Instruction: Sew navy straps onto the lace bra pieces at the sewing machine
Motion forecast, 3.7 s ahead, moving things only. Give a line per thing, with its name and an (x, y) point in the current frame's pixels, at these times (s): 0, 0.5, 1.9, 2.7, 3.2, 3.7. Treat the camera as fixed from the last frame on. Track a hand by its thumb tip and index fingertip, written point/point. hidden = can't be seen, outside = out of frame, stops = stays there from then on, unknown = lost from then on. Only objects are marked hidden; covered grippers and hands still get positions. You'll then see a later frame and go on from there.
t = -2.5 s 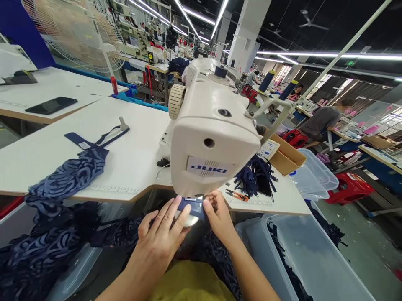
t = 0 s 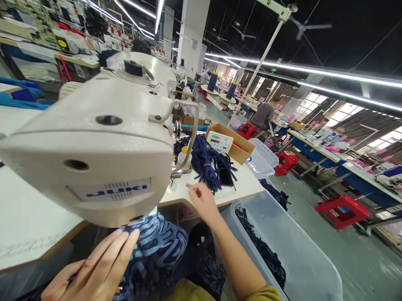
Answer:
navy lace bra piece: hidden hidden (139, 267) (138, 257) (149, 248) (155, 248)
navy strap: hidden (234, 174) (178, 203) (180, 201) (187, 199) hidden
right hand: (193, 190)/(191, 191) (231, 172)/(233, 173) (151, 224)/(154, 218) (153, 221)/(155, 217) (160, 213)/(158, 215) (149, 208)/(136, 205)

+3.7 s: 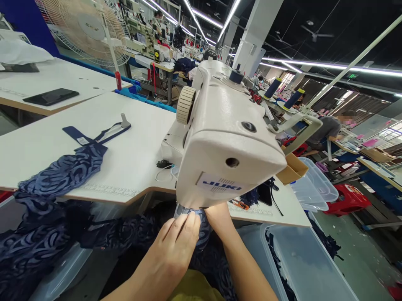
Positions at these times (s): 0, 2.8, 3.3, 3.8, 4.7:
navy lace bra piece: (201, 234) (201, 235) (182, 233) (163, 232) (191, 263)
left hand: (190, 234)/(201, 219) (196, 230)/(200, 214) (154, 230)/(145, 250) (88, 219)/(100, 214) (189, 245)/(190, 242)
right hand: (200, 196)/(191, 189) (200, 190)/(189, 182) (198, 196)/(188, 183) (227, 191)/(215, 190) (196, 246)/(192, 242)

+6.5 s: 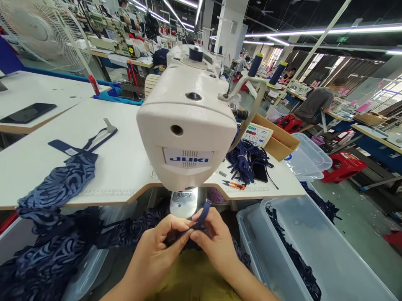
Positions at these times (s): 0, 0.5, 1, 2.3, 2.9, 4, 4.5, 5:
navy lace bra piece: (188, 241) (190, 246) (193, 238) (200, 225) (201, 226) (196, 217) (181, 222) (205, 226)
navy strap: (203, 215) (214, 227) (204, 205) hidden hidden (200, 199) (185, 200) hidden
left hand: (190, 231)/(190, 233) (188, 240)/(195, 229) (182, 227)/(181, 211) (188, 215)/(195, 200) (188, 214)/(194, 201) (189, 223)/(188, 203) (192, 223)/(189, 204) (176, 246)/(176, 237)
right hand: (194, 236)/(193, 222) (196, 231)/(195, 234) (194, 215)/(193, 218) (197, 185)/(193, 189) (194, 183)/(190, 185) (205, 185)/(204, 185) unknown

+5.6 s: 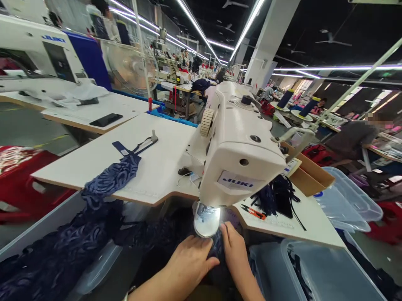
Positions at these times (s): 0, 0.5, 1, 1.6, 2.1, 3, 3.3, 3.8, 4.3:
navy lace bra piece: (217, 249) (212, 254) (206, 243) (216, 238) (217, 236) (215, 237) (220, 238) (217, 238) (216, 242)
right hand: (221, 227)/(219, 239) (215, 235)/(214, 241) (213, 221)/(211, 222) (222, 207)/(222, 206) (223, 205)/(221, 206) (221, 205)/(216, 205) (222, 204)/(218, 203) (222, 210)/(222, 208) (224, 208)/(223, 208)

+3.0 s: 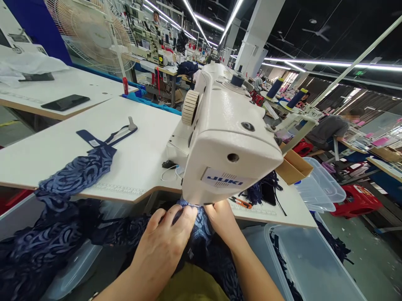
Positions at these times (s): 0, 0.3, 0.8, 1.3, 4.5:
left hand: (182, 225)/(196, 212) (197, 228)/(201, 213) (185, 237)/(204, 221) (189, 232)/(202, 216) unknown
right hand: (207, 200)/(202, 199) (208, 199)/(203, 198) (208, 205)/(208, 203) (210, 202)/(209, 202) (231, 208)/(225, 207)

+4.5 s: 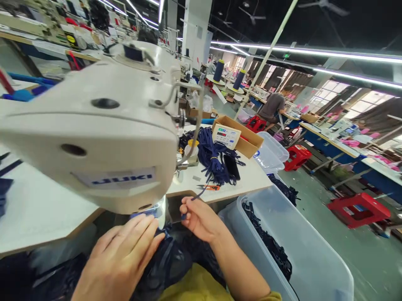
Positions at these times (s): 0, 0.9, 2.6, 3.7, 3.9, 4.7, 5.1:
navy lace bra piece: hidden (143, 271) (143, 268) (151, 266) (152, 263) (150, 267) (150, 273)
navy strap: (200, 193) (180, 195) (187, 185) (195, 192) (195, 192) (190, 197) (190, 195)
right hand: (189, 201)/(185, 202) (163, 213)/(161, 204) (162, 203)/(159, 198) (158, 198)/(153, 198) (158, 198)/(153, 198) (151, 198)/(145, 193) (153, 198)/(145, 195)

